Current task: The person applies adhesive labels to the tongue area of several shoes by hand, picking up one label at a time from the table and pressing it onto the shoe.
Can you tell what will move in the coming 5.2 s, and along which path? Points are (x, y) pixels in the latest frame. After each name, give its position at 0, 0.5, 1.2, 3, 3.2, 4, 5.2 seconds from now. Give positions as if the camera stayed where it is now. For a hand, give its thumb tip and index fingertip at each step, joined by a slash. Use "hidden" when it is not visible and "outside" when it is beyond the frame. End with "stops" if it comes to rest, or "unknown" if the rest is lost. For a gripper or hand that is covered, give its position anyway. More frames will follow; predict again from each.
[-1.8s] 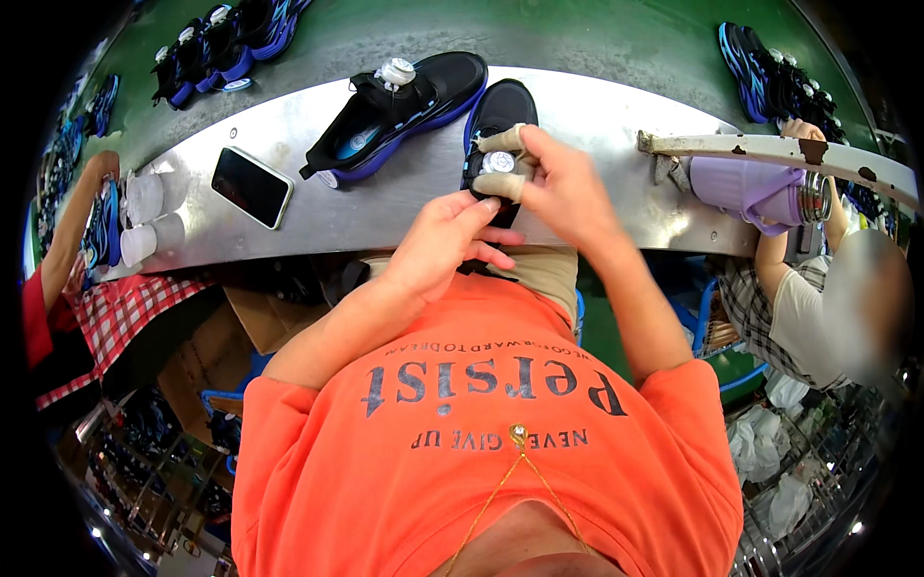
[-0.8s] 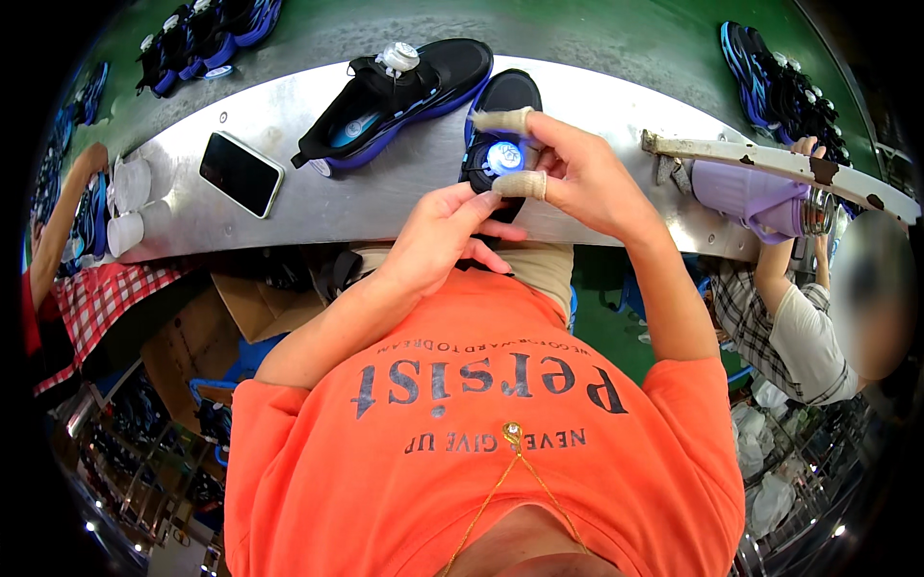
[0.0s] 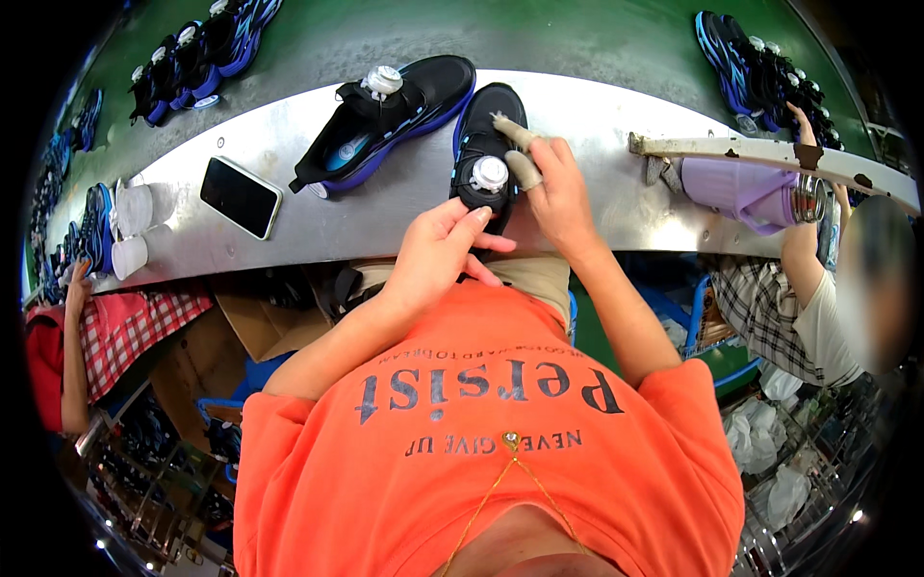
black and blue dial sneaker: (487, 151) (572, 20) stops
black and blue dial sneaker: (385, 123) (385, 123) (426, 149) (511, 171) (504, 173) (516, 178) (572, 183)
left hand: (484, 210)/(499, 212) (433, 218)/(455, 211) (383, 141)/(385, 131) (473, 192)/(475, 187) (474, 190)/(474, 184) (479, 190)/(479, 191) (519, 230)/(528, 242)
right hand: (508, 166)/(511, 123) (518, 198)/(538, 130) (473, 146)/(424, 82) (482, 186)/(480, 161) (474, 173)/(472, 146) (473, 182)/(469, 154) (552, 76)/(544, 57)

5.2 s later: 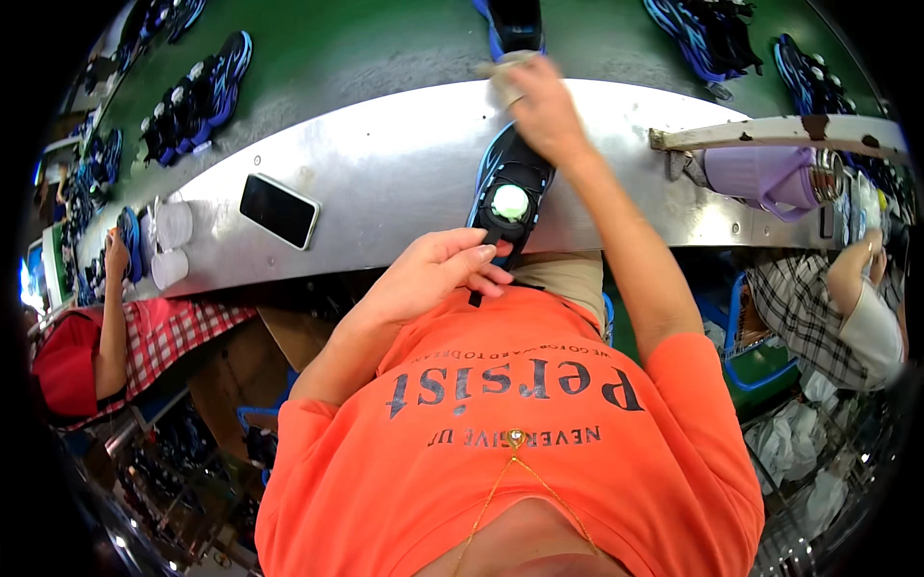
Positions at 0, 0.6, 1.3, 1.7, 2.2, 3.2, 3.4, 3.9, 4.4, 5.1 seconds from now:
black and blue dial sneaker: (510, 199) (512, 206) (504, 205) (506, 200) (510, 190) outside outside stops
black and blue dial sneaker: (729, 32) (729, 32) (729, 32) (729, 32) (729, 32) (729, 32) (729, 32) (685, 46) (623, 125) (557, 193)
black and blue dial sneaker: (690, 39) (690, 39) (690, 39) (690, 39) (690, 39) (690, 39) (690, 39) (639, 2) (573, 86) (463, 149)
left hand: (479, 248)/(495, 256) (523, 224)/(499, 198) (515, 227)/(511, 195) (489, 252)/(483, 175) (472, 232)/(475, 182) (465, 7)/outside outside (649, 62)/(676, 58) (557, 129)/(560, 119) (500, 189)/(500, 177)
right hand: (503, 86)/(492, 69) (497, 239)/(496, 169) (502, 238)/(487, 182) (528, 211)/(522, 142) (554, 176)/(549, 140) (635, 169)/(630, 142) (628, 178)/(630, 147) (626, 183)/(628, 153) (632, 155)/(635, 135) (558, 222)/(534, 152)

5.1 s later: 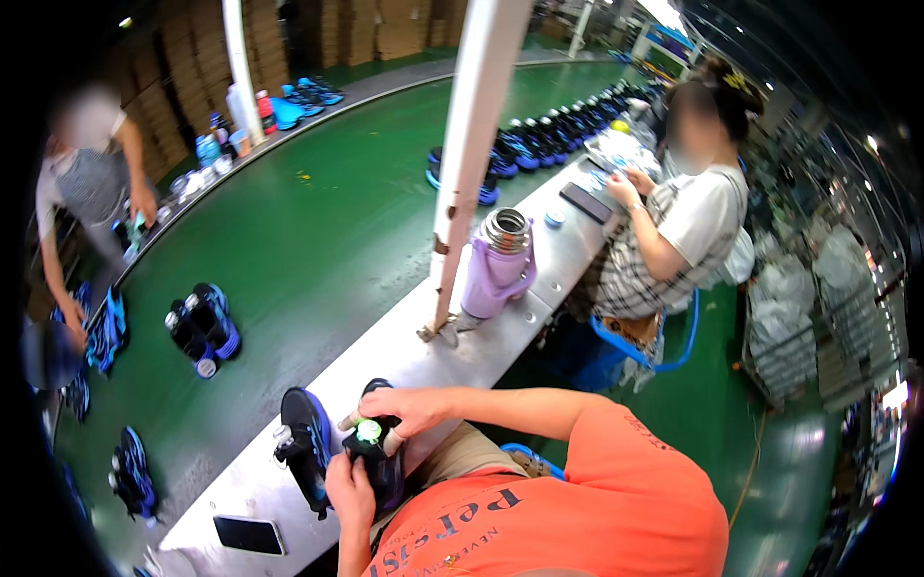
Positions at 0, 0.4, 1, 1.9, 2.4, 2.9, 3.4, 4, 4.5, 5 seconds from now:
black and blue dial sneaker: (380, 440) (382, 448) (374, 451) (368, 455) (362, 454) (359, 451) (353, 454) (354, 455) (351, 458) (351, 449)
left hand: (357, 462)/(352, 454) (351, 451)/(354, 460) (389, 466)/(402, 471) (395, 465)/(410, 462) (397, 468)/(414, 470) (399, 469)/(418, 469) (399, 472)/(417, 468) (396, 468)/(418, 464) (376, 468)/(396, 464) (382, 465)/(400, 457)
right hand: (395, 456)/(346, 426) (405, 453)/(375, 440) (389, 462)/(379, 448) (390, 458)/(369, 443) (394, 462)/(370, 447) (390, 452)/(374, 437) (392, 457)/(372, 447) stops

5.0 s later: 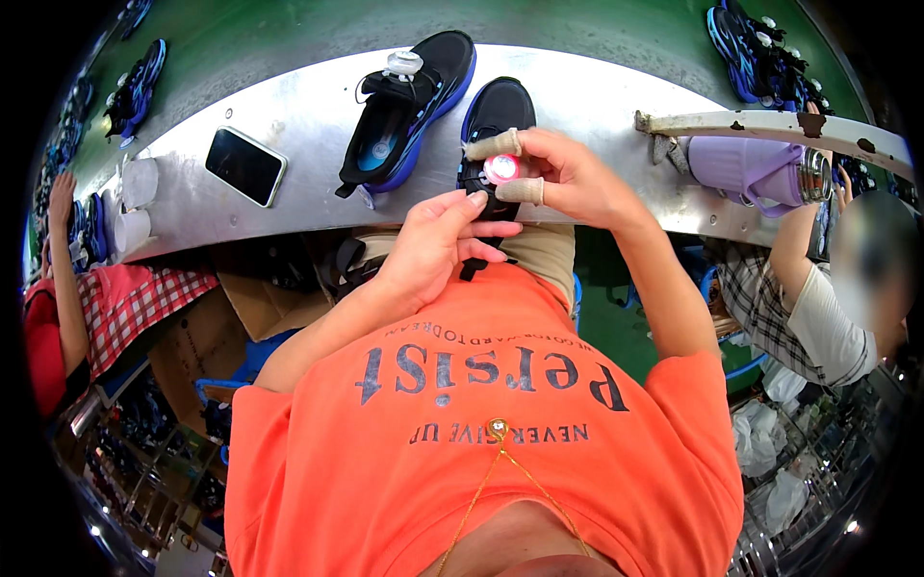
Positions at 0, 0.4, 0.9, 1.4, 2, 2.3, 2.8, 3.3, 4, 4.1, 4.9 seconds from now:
black and blue dial sneaker: (495, 156) (501, 151) (500, 148) (571, 51) (591, 11) stops
black and blue dial sneaker: (407, 113) (407, 113) (407, 113) (424, 106) (480, 157) (473, 169) (489, 161) (487, 156) (483, 152) (479, 154) (469, 153)
left hand: (478, 192)/(501, 198) (491, 192)/(510, 199) (492, 193)/(515, 198) (384, 121)/(379, 99) (445, 150)/(446, 142) (446, 145)/(446, 137) (474, 185)/(462, 193) (487, 188)/(490, 204) (483, 191)/(495, 192) (476, 191)/(492, 191) (466, 194)/(485, 192)
right hand: (494, 186)/(484, 153) (511, 181)/(499, 143) (505, 186)/(509, 142) (586, 57)/(593, 22) (511, 165)/(483, 115) (511, 165)/(480, 124) (511, 178)/(483, 139) (493, 178)/(483, 145) (486, 167)/(479, 136) (485, 177)/(477, 143) (474, 175)/(476, 149)

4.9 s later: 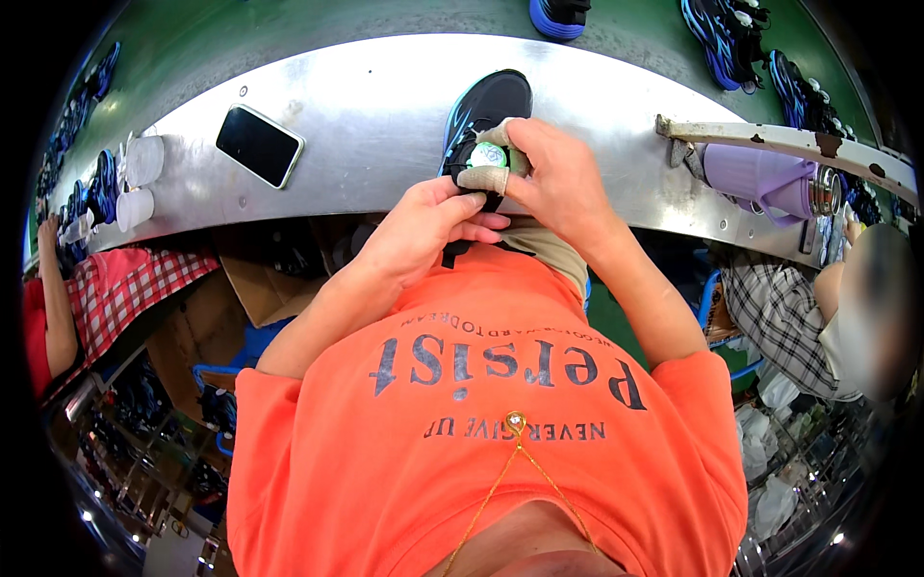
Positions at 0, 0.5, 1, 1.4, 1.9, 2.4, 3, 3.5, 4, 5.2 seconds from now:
black and blue dial sneaker: (484, 149) (479, 150) (474, 152) (481, 165) (473, 169) (472, 167) (469, 169) (459, 127) outside outside
left hand: (478, 192)/(498, 191) (471, 190)/(496, 191) (468, 203)/(485, 207) (508, 178)/(471, 150) (489, 184)/(463, 166) (472, 178)/(476, 151) (452, 176)/(497, 156) (434, 193)/(432, 167) (377, 93)/(378, 95) (388, 188)/(397, 192)
right hand: (487, 172)/(491, 145) (484, 180)/(481, 149) (495, 173)/(491, 134) (464, 184)/(472, 123) (468, 194)/(462, 133) (472, 199)/(467, 128) (477, 173)/(472, 125) (546, 181)/(529, 166) (570, 321)/(562, 315) (537, 307)/(533, 303)

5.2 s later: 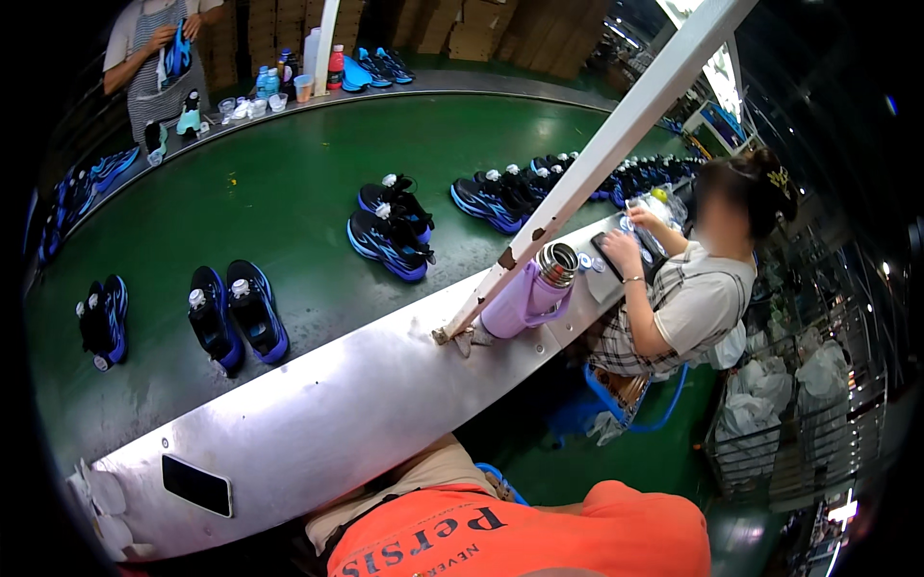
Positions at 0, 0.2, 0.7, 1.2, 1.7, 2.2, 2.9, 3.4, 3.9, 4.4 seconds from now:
black and blue dial sneaker: (397, 209) (397, 209) (397, 209) (397, 209) (397, 209) (373, 207) (389, 229) (371, 385) (386, 439) (391, 427)
black and blue dial sneaker: (387, 245) (387, 245) (387, 245) (387, 245) (387, 245) (375, 253) (369, 266) (335, 415) (320, 413) (320, 413)
left hand: (306, 494)/(314, 494) (308, 497)/(315, 495) (306, 497)/(312, 495) (302, 509)/(307, 506) (296, 506)/(301, 502) (291, 497)/(294, 493) (278, 500)/(273, 494) (350, 457)/(323, 433) (350, 463)/(345, 442) (355, 432)/(353, 421)
right hand: (482, 510)/(478, 510) (484, 509)/(481, 509) (486, 511)/(483, 510) (495, 518)/(492, 517) (439, 409)/(438, 404) (398, 240)/(400, 210) (396, 263)/(402, 252) (386, 449)/(383, 425) (392, 408)/(360, 394) (397, 443)/(361, 414)

